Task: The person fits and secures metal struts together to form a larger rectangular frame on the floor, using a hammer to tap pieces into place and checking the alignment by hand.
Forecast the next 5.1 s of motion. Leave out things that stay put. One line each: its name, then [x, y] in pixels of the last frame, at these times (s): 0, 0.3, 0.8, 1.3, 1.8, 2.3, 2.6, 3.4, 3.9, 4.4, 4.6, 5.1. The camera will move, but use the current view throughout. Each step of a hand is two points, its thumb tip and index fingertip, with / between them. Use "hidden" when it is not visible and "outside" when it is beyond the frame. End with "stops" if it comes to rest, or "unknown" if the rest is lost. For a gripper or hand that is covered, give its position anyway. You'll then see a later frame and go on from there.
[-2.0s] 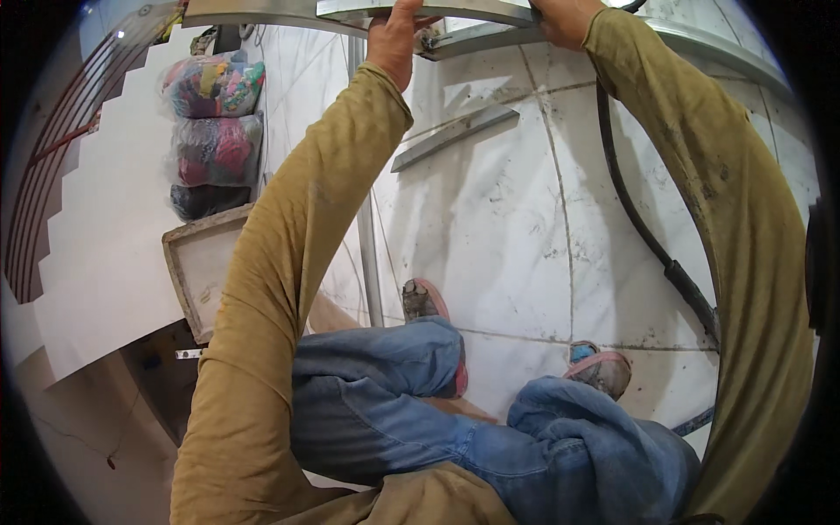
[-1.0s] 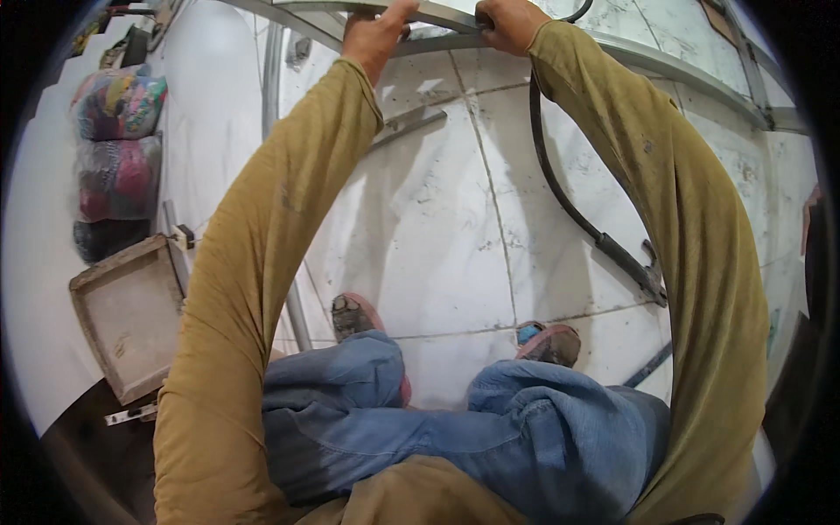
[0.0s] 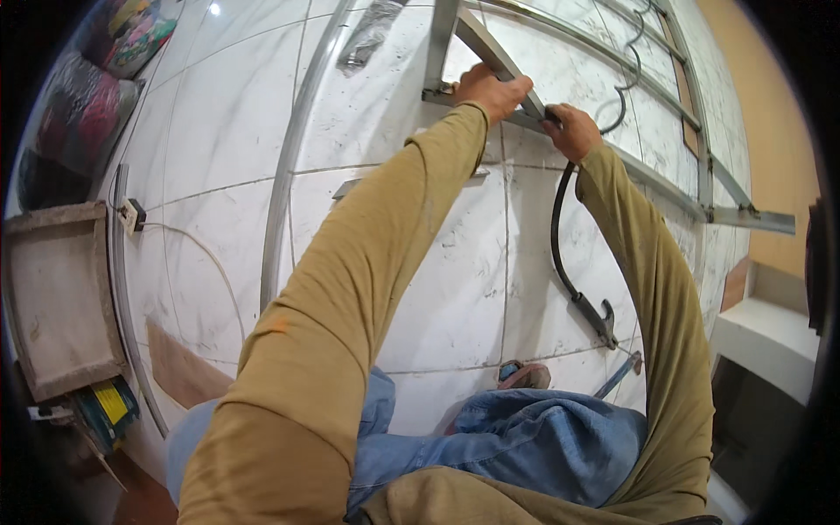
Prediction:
short angle-cut metal strut: [504, 67] [468, 56] [475, 60] [476, 65] [478, 69] [462, 58] [505, 44] [496, 36] [566, 61] hidden hidden hidden
left hand: [527, 83]/[511, 80] [530, 80]/[512, 81] [533, 79]/[513, 79] [498, 80]/[479, 67] [534, 87]/[518, 76] [529, 81]/[512, 80] [525, 81]/[508, 78] [529, 82]/[511, 79] [529, 85]/[511, 84] [748, 78]/[747, 59] unknown
right hand: [544, 121]/[546, 115] [547, 121]/[547, 113] [551, 123]/[550, 108] [536, 109]/[532, 96] [548, 123]/[548, 108] [545, 121]/[545, 106] [563, 128]/[564, 103] [549, 381]/[556, 351] [502, 405]/[507, 366] [499, 432]/[503, 401] outside unknown

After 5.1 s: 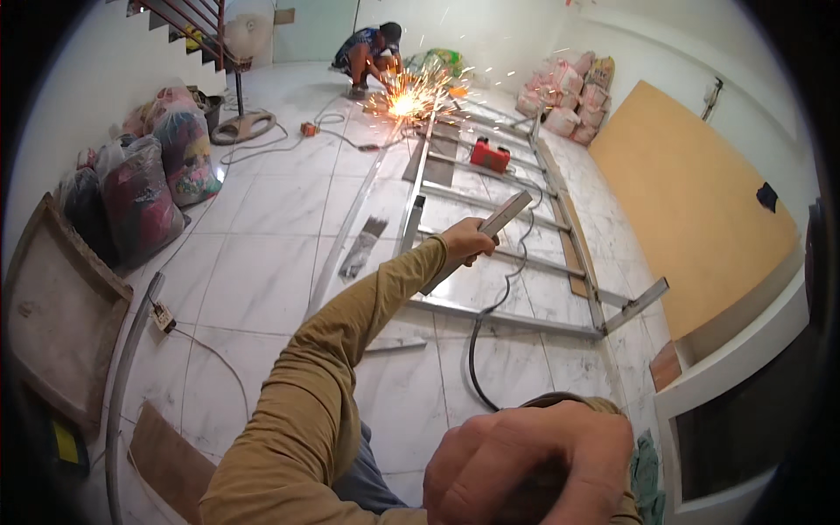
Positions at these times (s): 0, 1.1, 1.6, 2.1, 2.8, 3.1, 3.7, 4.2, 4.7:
short angle-cut metal strut: [478, 239] [369, 312] [364, 320] [342, 314] hidden hidden [329, 321] stops
short angle-cut metal strut: [391, 345] [391, 345] [391, 345] [391, 345] [446, 284] [441, 286] [429, 286] stops
left hand: [492, 251]/[495, 244] [359, 321]/[359, 316] [361, 331]/[360, 318] [343, 322]/[341, 308] [440, 270]/[429, 266] [439, 271]/[426, 269] [431, 276]/[425, 278] stops
right hand: outside [459, 457]/[460, 441] [472, 453]/[472, 440] [477, 457]/[469, 437] [472, 451]/[467, 435] [480, 455]/[476, 439] [477, 451]/[462, 432] [464, 435]/[465, 423] [462, 300]/[461, 292]

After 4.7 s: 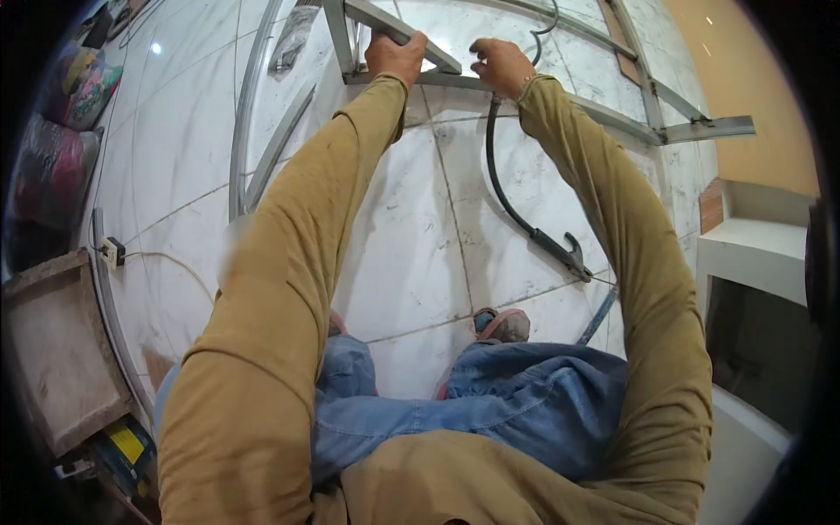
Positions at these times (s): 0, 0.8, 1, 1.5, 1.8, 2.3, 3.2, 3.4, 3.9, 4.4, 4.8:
short angle-cut metal strut: [400, 33] [410, 36] [412, 37] [418, 39] [419, 41] [424, 46] [403, 65] hidden hidden hidden hidden
left hand: [423, 34]/[397, 33] [420, 32]/[402, 41] [418, 34]/[398, 35] [419, 35]/[403, 34] [421, 37]/[402, 38] [427, 46]/[407, 43] [383, 42]/[380, 51] [393, 35]/[387, 36] [390, 35]/[385, 33] [395, 36]/[390, 38] [390, 35]/[382, 36]
right hand: [476, 64]/[472, 53] [460, 75]/[462, 66] [460, 73]/[462, 67] [461, 77]/[459, 66] [462, 77]/[461, 67] [462, 76]/[459, 66] [444, 78]/[448, 76] [454, 75]/[458, 74] stops

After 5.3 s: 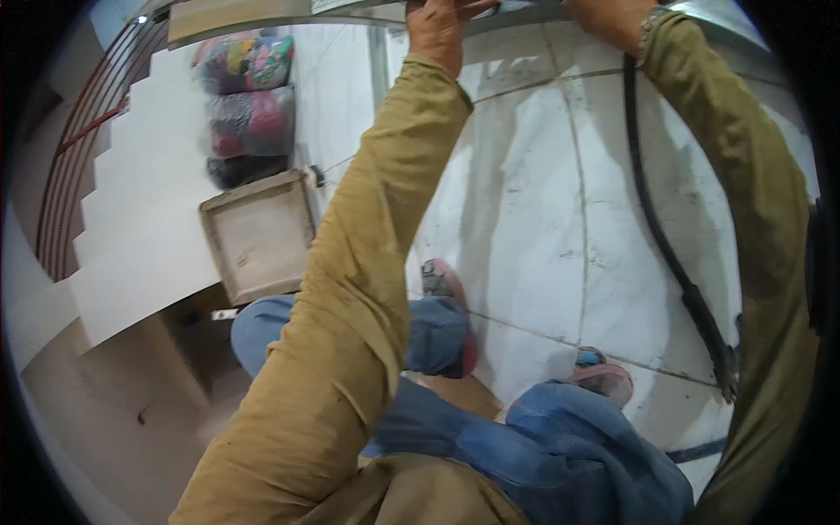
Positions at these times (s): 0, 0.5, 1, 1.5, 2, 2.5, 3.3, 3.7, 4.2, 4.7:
short angle-cut metal strut: [427, 4] outside outside outside outside outside [433, 26] hidden hidden hidden
left hand: outside outside outside outside outside outside [437, 36]/[435, 14] outside outside outside
right hand: [583, 4]/[587, 1] [582, 4]/outside [622, 5]/outside [625, 5]/outside [627, 11]/outside [601, 18]/[597, 3] [530, 14]/[529, 4] [573, 1]/outside stops

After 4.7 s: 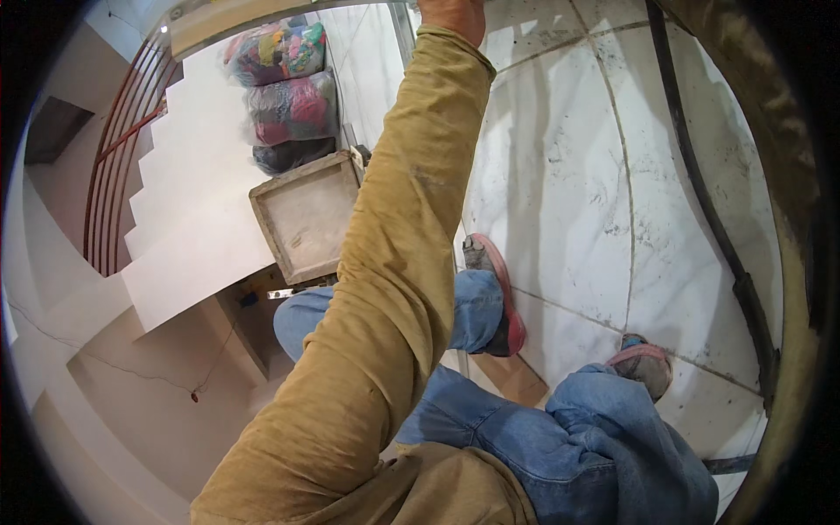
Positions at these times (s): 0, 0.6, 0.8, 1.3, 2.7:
short angle-cut metal strut: hidden outside outside outside [556, 122]
left hand: outside outside outside outside [562, 133]/[550, 98]
right hand: outside outside outside outside [641, 371]/[642, 371]

